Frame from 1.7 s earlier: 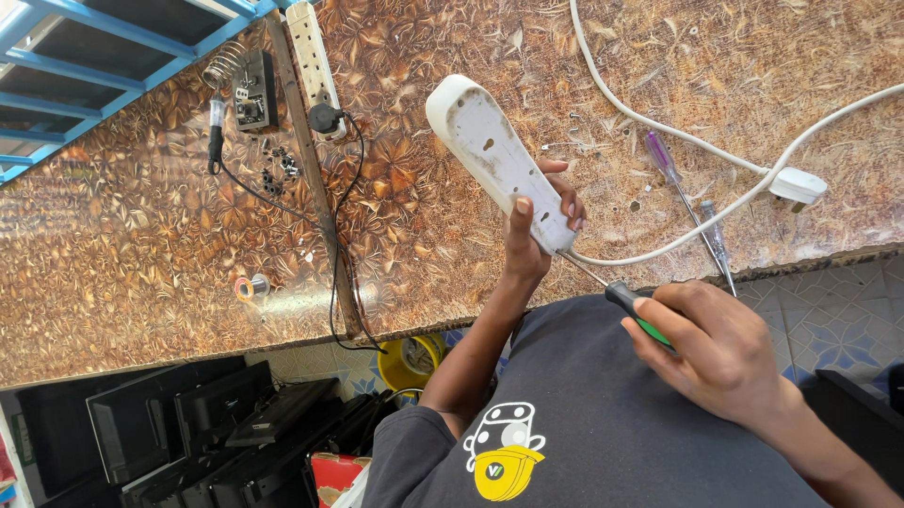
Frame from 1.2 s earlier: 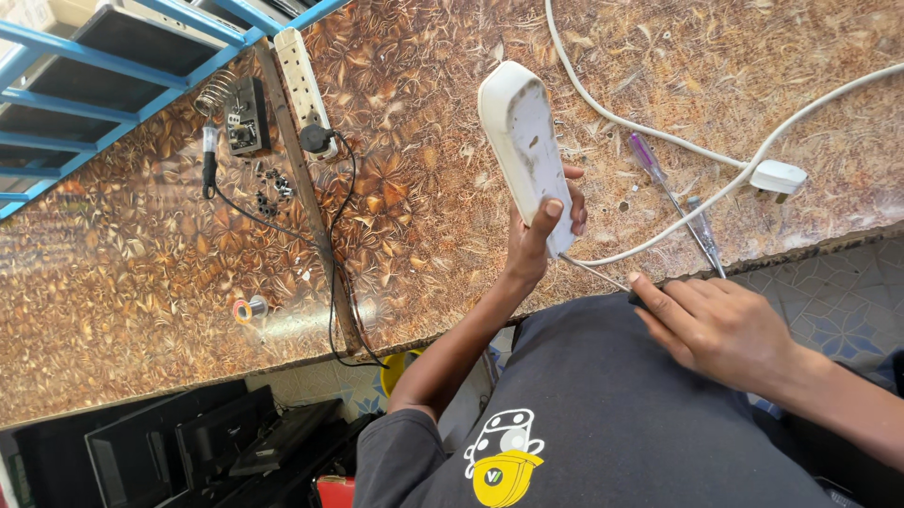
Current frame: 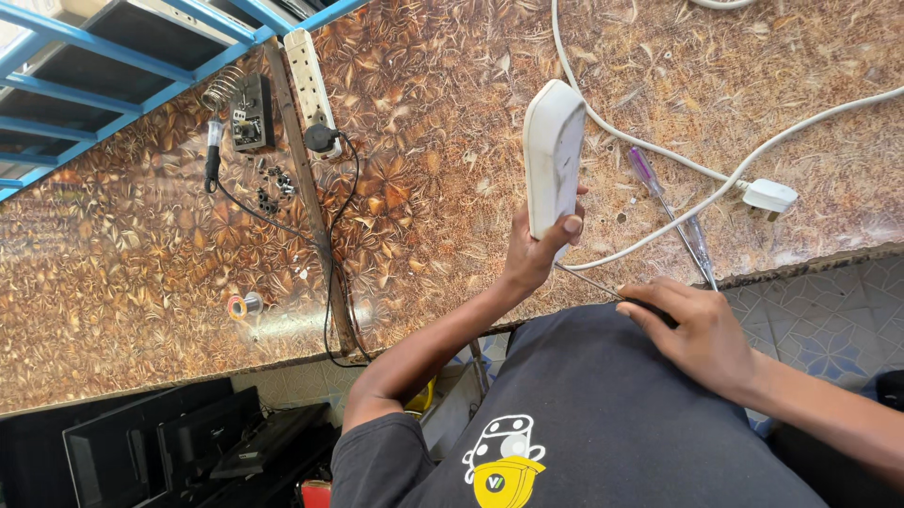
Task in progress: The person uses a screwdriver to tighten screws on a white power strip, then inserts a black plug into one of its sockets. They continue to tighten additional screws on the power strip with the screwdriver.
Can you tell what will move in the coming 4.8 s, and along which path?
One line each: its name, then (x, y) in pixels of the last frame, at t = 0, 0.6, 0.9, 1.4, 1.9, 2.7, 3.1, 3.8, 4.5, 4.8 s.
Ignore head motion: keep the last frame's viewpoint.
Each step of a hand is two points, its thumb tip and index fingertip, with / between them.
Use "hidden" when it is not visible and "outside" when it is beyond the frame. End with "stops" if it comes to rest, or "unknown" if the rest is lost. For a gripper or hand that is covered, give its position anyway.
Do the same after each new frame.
white power strip with cord: (554, 167) (548, 167) (551, 171) (536, 166) (487, 145) (501, 149) (506, 148) (517, 166) (467, 205) (469, 210)
green and black screwdriver: (624, 298) (626, 301) (618, 297) (625, 300) (644, 285) (645, 269) (626, 267) (627, 272) (574, 140) (566, 137)
left hand: (574, 221)/(585, 190) (570, 216)/(579, 185) (576, 224)/(584, 193) (561, 222)/(578, 183) (506, 177)/(542, 137) (522, 191)/(567, 147) (540, 196)/(566, 154) (553, 217)/(561, 157) (441, 220)/(496, 177) (441, 226)/(497, 183)
right hand: (624, 313)/(621, 294) (613, 319)/(618, 291) (614, 319)/(613, 299) (620, 295)/(613, 287) (657, 311)/(657, 288) (653, 291)/(654, 273) (641, 294)/(641, 285) (631, 270)/(605, 257) (569, 149)/(568, 139) (561, 148)/(562, 140)

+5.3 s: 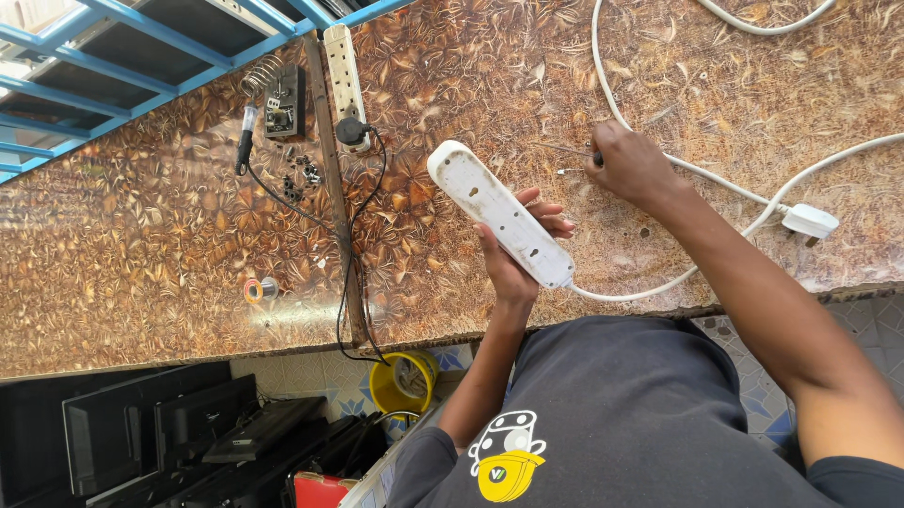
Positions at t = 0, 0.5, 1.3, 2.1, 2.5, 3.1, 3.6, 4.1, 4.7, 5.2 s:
white power strip with cord: (500, 214) (509, 214) (516, 218) (532, 223) (533, 223) (517, 225) (525, 232) (526, 233) (535, 231) (533, 230)
green and black screwdriver: (593, 157) (575, 188) (549, 213) (554, 199) (548, 199) (606, 237) (625, 268) (616, 261) (604, 258) (615, 246)
left hand: (472, 228)/(533, 190) (482, 225)/(533, 192) (491, 225)/(525, 193) (500, 225)/(540, 194) (503, 225)/(547, 198) (491, 229)/(544, 212) (503, 238)/(557, 226) (503, 241)/(557, 228) (514, 232)/(566, 227) (509, 227)/(561, 223)
right hand: (591, 163)/(597, 160) (545, 216)/(540, 210) (531, 220)/(530, 217) (544, 216)/(548, 210) (544, 218)/(547, 203) (624, 265)/(617, 239) (630, 282)/(666, 281) (625, 270)/(651, 268) (635, 299)/(629, 275) (622, 284)/(598, 243)

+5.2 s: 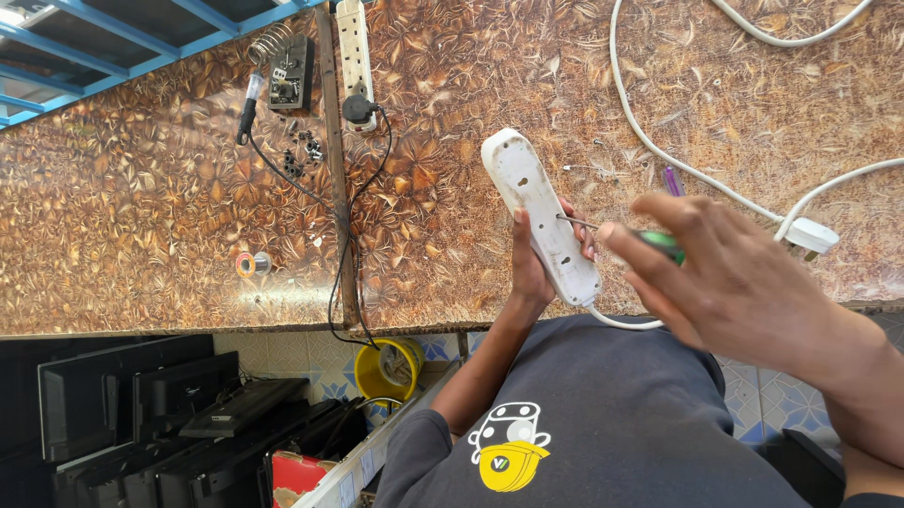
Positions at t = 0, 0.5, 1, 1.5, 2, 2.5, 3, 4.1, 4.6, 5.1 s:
white power strip with cord: (541, 217) (540, 215) (545, 215) (549, 215) (558, 216) (561, 211) (563, 212) (572, 213) (567, 211) (564, 206)
green and black screwdriver: (627, 236) (602, 238) (612, 223) (624, 224) (622, 233) (633, 224) (623, 234) (647, 234) (659, 225) (665, 217)
left hand: (517, 213)/(570, 213) (518, 208)/(571, 211) (523, 212)/(577, 209) (530, 210)/(579, 211) (538, 211)/(591, 213) (540, 209)/(594, 212) (538, 204)/(596, 213) (552, 207)/(603, 215) (549, 206)/(600, 213) (548, 202)/(596, 209)
right hand: (630, 275)/(611, 230) (634, 283)/(578, 259) (657, 262)/(592, 222) (628, 244)/(640, 207) (689, 266)/(596, 238) (655, 245)/(641, 222) (654, 259)/(634, 246) (635, 254)/(675, 236) (661, 230)/(705, 227) (681, 231)/(715, 202)

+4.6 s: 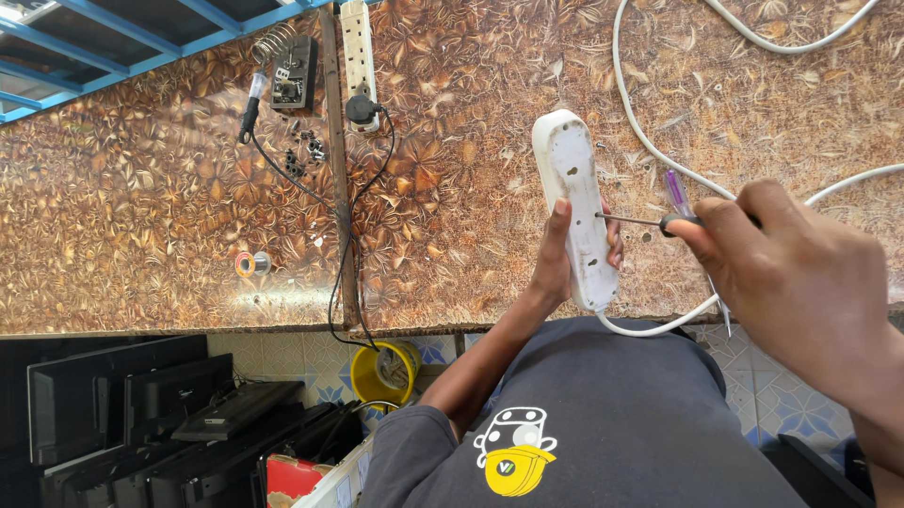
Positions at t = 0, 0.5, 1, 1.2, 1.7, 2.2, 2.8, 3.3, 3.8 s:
white power strip with cord: (576, 210) (574, 206) (575, 203) (570, 201) (562, 195) (580, 196) (583, 193) (579, 197) (586, 204)
green and black screwdriver: (671, 224) (676, 217) (674, 216) (669, 216) (674, 220) (677, 263) (673, 265) (660, 270) (679, 270)
left hand: (559, 205)/(609, 213) (558, 201)/(605, 210) (561, 198)/(607, 208) (556, 196)/(601, 205) (558, 195)/(594, 198) (577, 219)/(602, 183) (583, 215)/(610, 177) (579, 215)/(598, 181) (595, 218)/(613, 190)
right hand: (673, 230)/(717, 227) (692, 231)/(726, 203) (690, 231)/(700, 214) (688, 255)/(690, 212) (686, 251)/(713, 213) (676, 287)/(692, 256) (672, 277)/(655, 276) (650, 285)/(656, 261) (677, 263)/(658, 270)

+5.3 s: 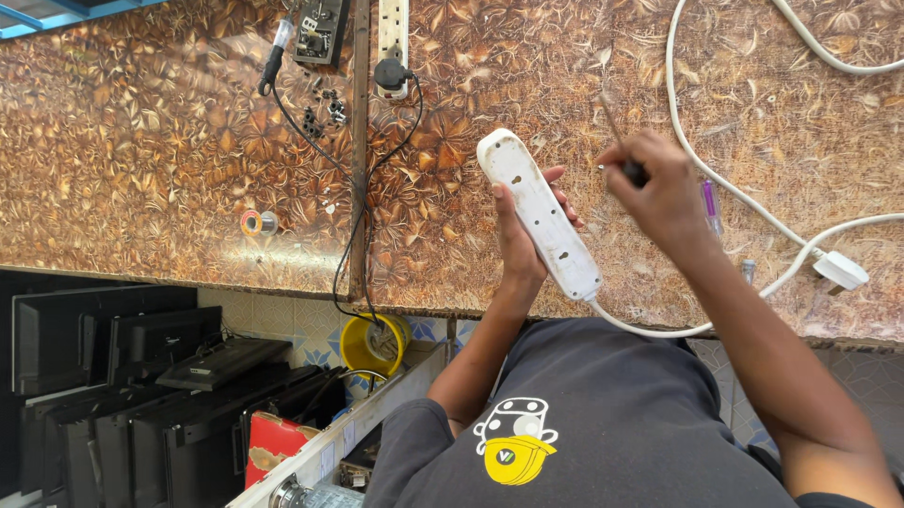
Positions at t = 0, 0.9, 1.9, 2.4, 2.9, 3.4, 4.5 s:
white power strip with cord: (538, 214) (553, 219) (562, 222) (565, 223) (560, 218) (570, 216) (577, 213)
green and black screwdriver: (627, 158) (577, 207) (647, 261) (648, 264) (635, 263) (644, 262) (642, 245)
left hand: (493, 189)/(559, 170) (506, 194)/(569, 173) (521, 198)/(582, 200) (529, 203)/(587, 203) (528, 200)/(584, 197) (535, 193)/(593, 196) (543, 183)/(600, 192)
right hand: (613, 172)/(606, 169) (562, 226)/(559, 208) (663, 283)/(688, 269) (661, 283)/(683, 274) (679, 277)/(654, 276) (635, 285)/(667, 261) (640, 267)/(665, 250)

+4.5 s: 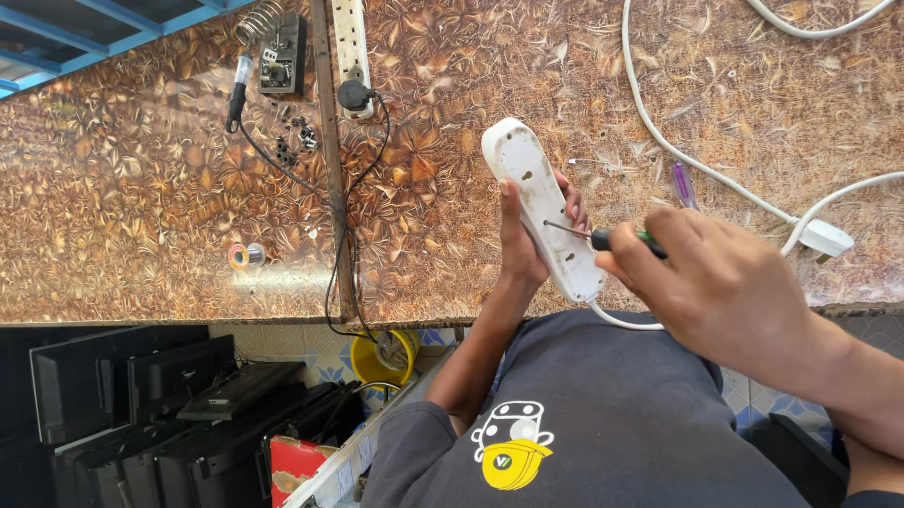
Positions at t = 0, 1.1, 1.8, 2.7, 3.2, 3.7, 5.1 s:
green and black screwdriver: (602, 238) (601, 234) (613, 244) (599, 237) (595, 237) (592, 228) (604, 216)
right hand: (601, 261)/(625, 242) (620, 242)/(617, 235) (599, 272)/(652, 258) (633, 263)/(607, 255) (632, 257)/(581, 254) (638, 244)/(608, 238) (614, 230)/(630, 206)

